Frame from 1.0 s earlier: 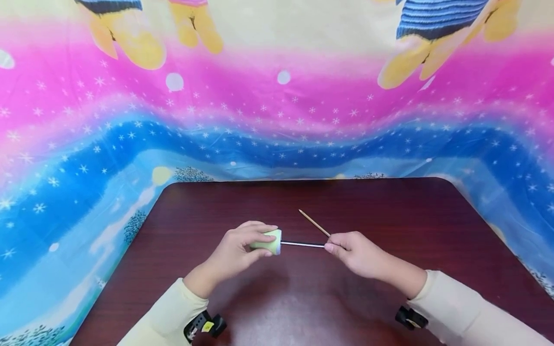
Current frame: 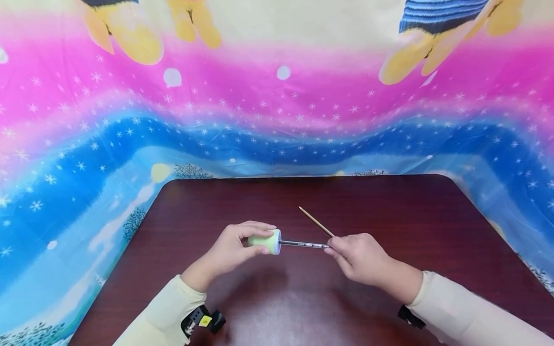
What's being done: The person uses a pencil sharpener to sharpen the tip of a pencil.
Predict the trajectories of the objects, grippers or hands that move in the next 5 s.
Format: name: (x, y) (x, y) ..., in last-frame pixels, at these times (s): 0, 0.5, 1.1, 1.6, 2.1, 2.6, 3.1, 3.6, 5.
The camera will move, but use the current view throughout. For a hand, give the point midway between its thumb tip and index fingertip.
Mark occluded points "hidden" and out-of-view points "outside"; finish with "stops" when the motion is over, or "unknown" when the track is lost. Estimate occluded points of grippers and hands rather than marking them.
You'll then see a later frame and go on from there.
right hand: (330, 251) (328, 245) (333, 246) (332, 250) (335, 235) (331, 251) (324, 238) (332, 242) (331, 242)

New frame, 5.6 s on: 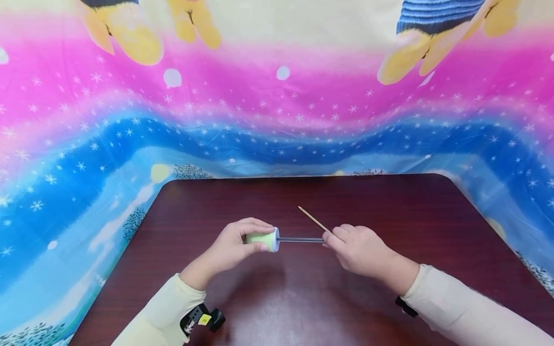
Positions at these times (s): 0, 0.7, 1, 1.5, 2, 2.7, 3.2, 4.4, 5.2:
dark striped pencil: (310, 240) (309, 232) (308, 231) (310, 235) (307, 228) (309, 232) (309, 231) (311, 236) (308, 239)
right hand: (327, 239) (322, 231) (328, 227) (328, 241) (325, 228) (327, 238) (324, 237) (329, 245) (327, 244)

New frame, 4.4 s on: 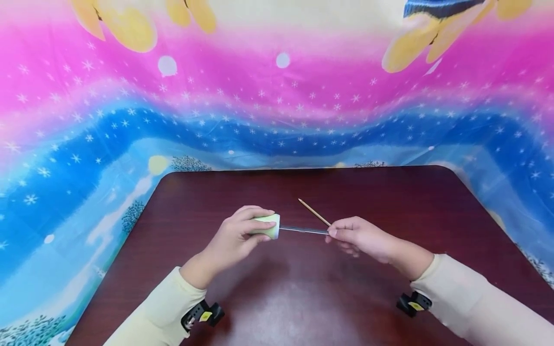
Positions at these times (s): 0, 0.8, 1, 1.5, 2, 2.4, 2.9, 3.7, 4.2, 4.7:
right hand: (330, 239) (328, 239) (328, 241) (329, 241) (333, 235) (332, 242) (329, 226) (330, 242) (332, 243) (332, 229)

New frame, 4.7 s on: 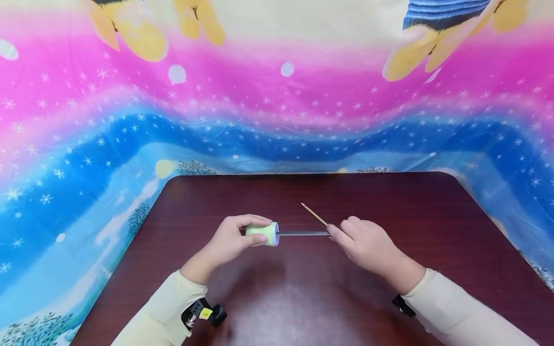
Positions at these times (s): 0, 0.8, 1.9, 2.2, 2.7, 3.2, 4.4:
left hand: (271, 232) (276, 240) (274, 238) (279, 237) (279, 240) (279, 245) (276, 238)
right hand: (333, 231) (337, 251) (331, 255) (333, 245) (338, 238) (332, 248) (330, 248)

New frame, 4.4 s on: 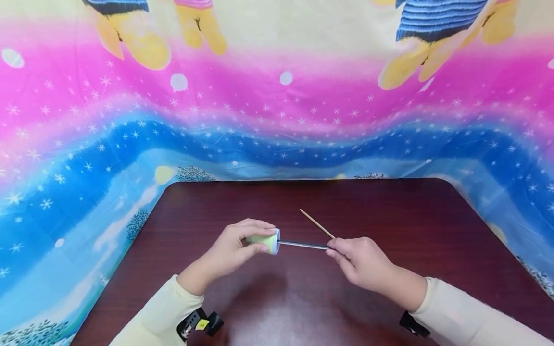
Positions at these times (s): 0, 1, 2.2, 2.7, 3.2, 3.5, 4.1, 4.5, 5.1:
dark striped pencil: (311, 247) (312, 249) (314, 243) (312, 240) (314, 244) (316, 245) (310, 235) (312, 239) (315, 241)
right hand: (329, 251) (333, 248) (333, 253) (329, 240) (329, 252) (334, 254) (328, 235) (329, 244) (335, 251)

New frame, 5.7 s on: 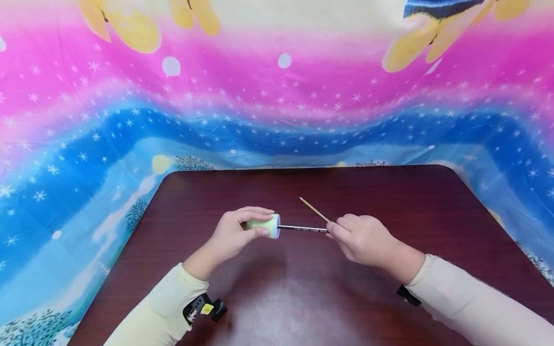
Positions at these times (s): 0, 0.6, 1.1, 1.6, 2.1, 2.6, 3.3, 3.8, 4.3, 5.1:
light green pencil sharpener: (265, 226) (269, 226) (262, 221) (265, 232) (271, 230) (266, 226) (258, 217) (257, 215) (256, 217) (252, 217)
dark striped pencil: (311, 229) (313, 233) (310, 220) (313, 234) (315, 237) (313, 228) (315, 217) (318, 211) (323, 206) (329, 203)
left hand: (274, 225) (277, 234) (272, 222) (276, 237) (279, 239) (278, 232) (269, 221) (267, 219) stops
right hand: (331, 231) (336, 244) (329, 222) (334, 240) (337, 247) (330, 232) (343, 220) (343, 220) (343, 219) (349, 215)

